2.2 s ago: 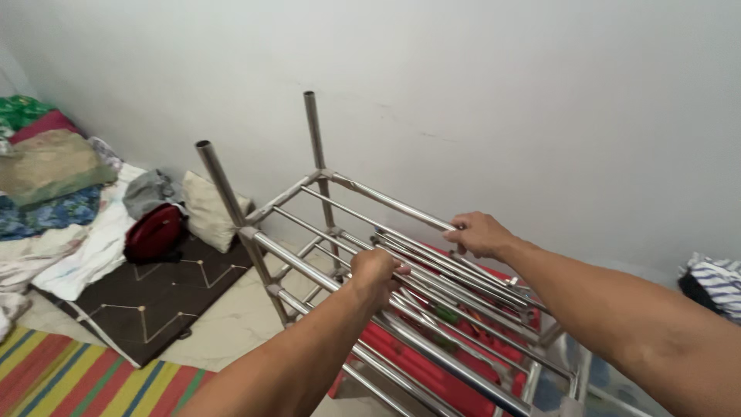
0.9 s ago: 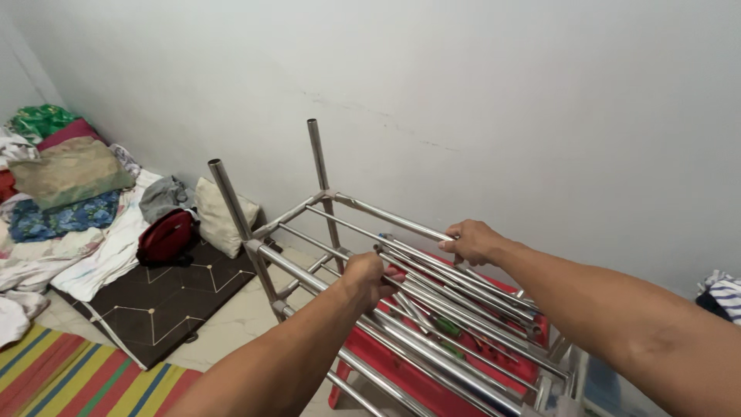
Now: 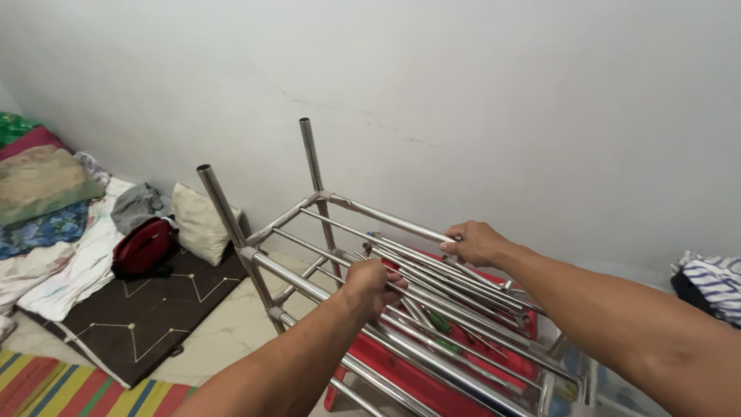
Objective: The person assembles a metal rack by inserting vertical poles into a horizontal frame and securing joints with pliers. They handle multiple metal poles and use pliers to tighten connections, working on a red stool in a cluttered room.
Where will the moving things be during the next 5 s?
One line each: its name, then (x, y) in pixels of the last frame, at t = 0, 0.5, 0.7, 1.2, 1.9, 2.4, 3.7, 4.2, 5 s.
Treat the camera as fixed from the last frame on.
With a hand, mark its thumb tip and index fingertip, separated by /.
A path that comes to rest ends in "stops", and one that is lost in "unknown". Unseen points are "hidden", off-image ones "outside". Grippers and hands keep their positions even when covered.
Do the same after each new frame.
metal rack frame: (399, 324) (399, 322) (397, 320) (399, 314) (392, 289) (386, 274) (366, 294) (356, 287) (352, 288)
left hand: (380, 270)/(394, 277) (381, 275)/(394, 277) (384, 272)/(397, 272) (335, 235)/(333, 245) (323, 196)/(314, 190) (338, 209)/(341, 195) (340, 210)/(339, 218) (340, 206)/(340, 216) (340, 208)/(339, 222)
right hand: (440, 247)/(444, 247) (440, 250)/(446, 251) (436, 249)/(443, 236) (439, 247)/(449, 237) (446, 257)/(448, 260) (468, 261)/(456, 261) (311, 164)/(318, 170) (317, 164)/(322, 171) (315, 168)/(324, 172)

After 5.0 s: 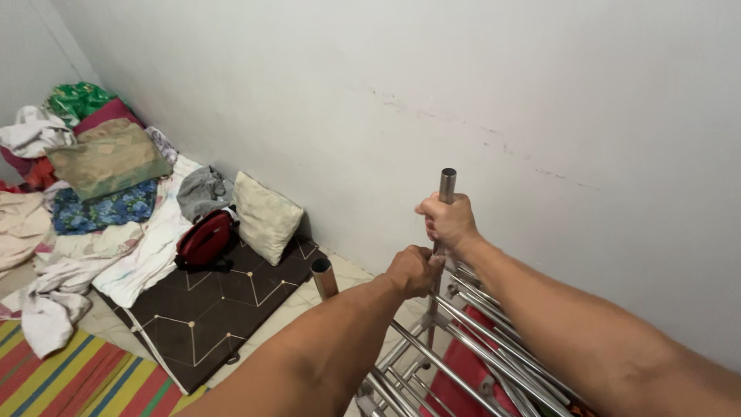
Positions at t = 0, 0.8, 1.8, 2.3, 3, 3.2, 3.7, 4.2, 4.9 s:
left hand: (443, 257)/(436, 272) (444, 256)/(437, 274) (440, 259)/(435, 277) (436, 259)/(429, 277) (433, 267)/(429, 275) (437, 260)/(432, 276) (430, 284)/(421, 271) (437, 261)/(430, 277) (435, 263)/(427, 281)
right hand: (420, 206)/(432, 214) (423, 205)/(431, 217) (412, 212)/(439, 216) (415, 208)/(420, 219) (419, 205)/(432, 231) (415, 226)/(432, 230) (415, 210)/(424, 229) (410, 218)/(426, 229) (411, 221)/(423, 231)

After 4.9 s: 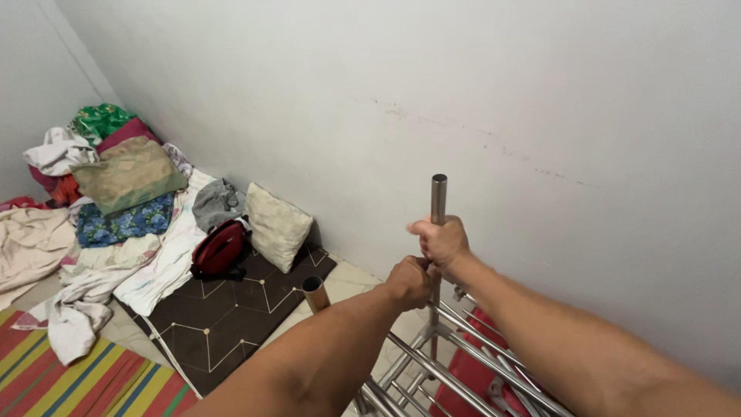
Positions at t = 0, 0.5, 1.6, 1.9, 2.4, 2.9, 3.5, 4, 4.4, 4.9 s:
metal rack frame: (449, 376) (450, 377) (456, 377) (454, 374) (454, 370) (455, 372) (455, 373) (455, 371) (460, 368) (469, 370)
short steel tube: (438, 220) (441, 217) (446, 221) (445, 217) (444, 219) (444, 217) (442, 217) (440, 214) (445, 184) (468, 249)
left hand: (437, 266)/(430, 284) (437, 281)/(424, 275) (440, 281)/(437, 284) (446, 264)/(439, 284) (438, 287)/(431, 281) (443, 266)/(438, 280) (443, 264)/(438, 279) (442, 274)/(434, 281) (445, 264)/(440, 277) (448, 262)/(441, 276)
right hand: (411, 225)/(423, 234) (412, 221)/(429, 226) (419, 214)/(432, 235) (420, 230)/(440, 233) (421, 218)/(430, 227) (417, 226)/(437, 229) (418, 208)/(430, 228) (414, 218)/(428, 230) (415, 191)/(436, 203) (449, 262)/(459, 275)

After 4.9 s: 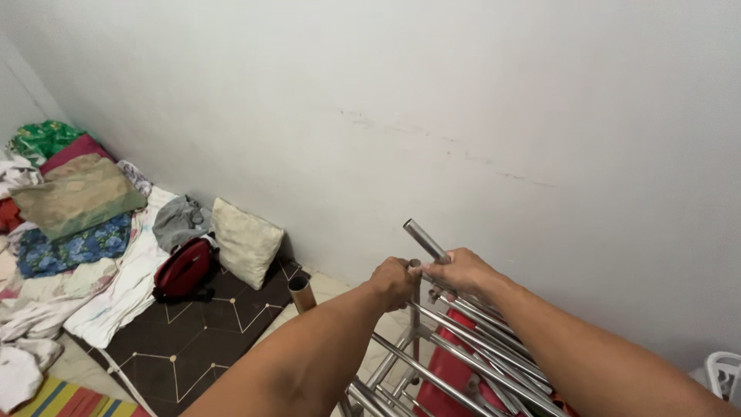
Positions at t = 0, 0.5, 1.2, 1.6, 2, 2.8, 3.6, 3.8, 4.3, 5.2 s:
metal rack frame: (446, 374) (456, 360) (460, 355) (466, 372) (464, 363) (466, 365) (457, 372) (460, 370) (461, 381) (454, 382)
short steel tube: (440, 254) (453, 247) (459, 241) (457, 242) (453, 237) (359, 251) (355, 252) (357, 256) (356, 246) (320, 310)
short steel tube: (304, 299) (304, 299) (304, 299) (337, 307) (333, 282) (331, 304) (326, 315) (326, 318) (332, 306) (329, 310)
left hand: (422, 267)/(415, 281) (410, 282)/(407, 276) (370, 208)/(367, 212) (360, 258)/(353, 243) (367, 301)/(355, 299) (368, 297)/(371, 304) (375, 308)/(369, 308) (374, 308)/(367, 306) (374, 316)/(316, 283) (330, 335)/(314, 317)
right hand: (423, 267)/(432, 280) (432, 263)/(442, 273) (440, 257)/(451, 267) (436, 255)/(449, 265) (433, 249)/(443, 258) (330, 256)/(316, 263) (317, 261)/(333, 269) (323, 260)/(317, 274) (320, 258)/(313, 255) (324, 251)/(321, 264)

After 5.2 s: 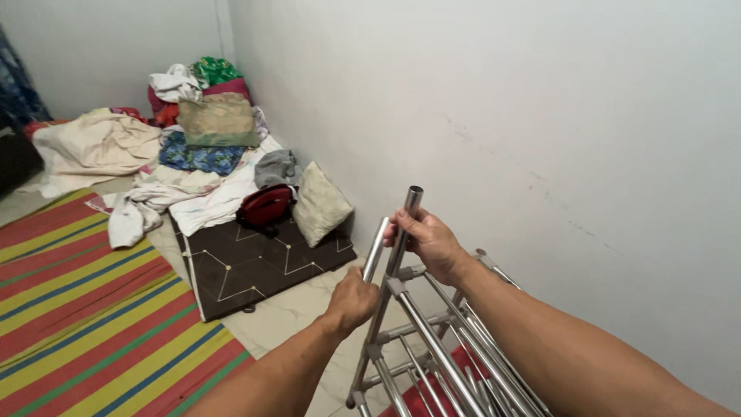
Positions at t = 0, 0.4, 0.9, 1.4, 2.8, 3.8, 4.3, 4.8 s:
metal rack frame: (463, 359) (467, 360) (458, 361) (457, 363) (456, 364) (456, 363) (448, 365) (453, 359)
short steel tube: (370, 266) (372, 274) (378, 265) hidden (362, 286) stops
short steel tube: (403, 232) (404, 231) (401, 227) (406, 231) (395, 240) stops
left hand: (371, 287)/(363, 271) (381, 300)/(385, 277) (393, 290)/(390, 275) (397, 307)/(390, 306) (406, 292)/(381, 287) (403, 286)/(387, 285) (405, 288)/(386, 284) (399, 285)/(384, 285)
right hand: (402, 210)/(394, 222) (403, 210)/(396, 221) (380, 222)/(384, 229) (382, 232)/(392, 238) (375, 229)/(377, 248) (365, 241)/(382, 248) (357, 230)/(370, 247) (366, 251)/(386, 250)

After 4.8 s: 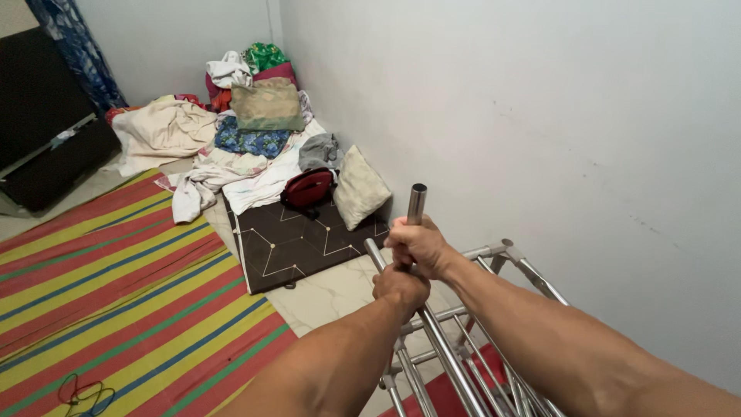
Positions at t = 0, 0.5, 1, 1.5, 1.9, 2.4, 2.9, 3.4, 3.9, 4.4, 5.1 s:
metal rack frame: (477, 353) (473, 352) (474, 353) (470, 352) (476, 353) (474, 353) (477, 353) (471, 354) (478, 353) (476, 353) (505, 362)
short steel tube: (383, 270) (384, 268) (383, 271) (382, 269) (387, 274) (387, 268) (387, 272) (385, 272) (388, 270) (384, 271) (382, 243)
short steel tube: (413, 228) (412, 225) (412, 228) (409, 226) (416, 229) (414, 227) (416, 225) (411, 227) (416, 223) (429, 211) (552, 226)
left hand: (424, 274)/(409, 273) (433, 274)/(413, 274) (429, 281)/(412, 280) (426, 278)/(409, 277) (432, 279)/(415, 280) (429, 278)/(410, 277) (427, 275)/(409, 282) (427, 274)/(413, 278) (428, 277)/(412, 282) (417, 286)/(409, 279) (402, 250)/(399, 237)
right hand: (389, 239)/(409, 238) (389, 208)/(397, 231) (384, 225)/(406, 237) (377, 218)/(393, 237) (384, 228)/(405, 239) (386, 222)/(394, 241) (384, 230)/(409, 242) (393, 218)/(398, 233) (387, 220)/(411, 238) (400, 201)/(415, 224) (544, 240)/(546, 227)

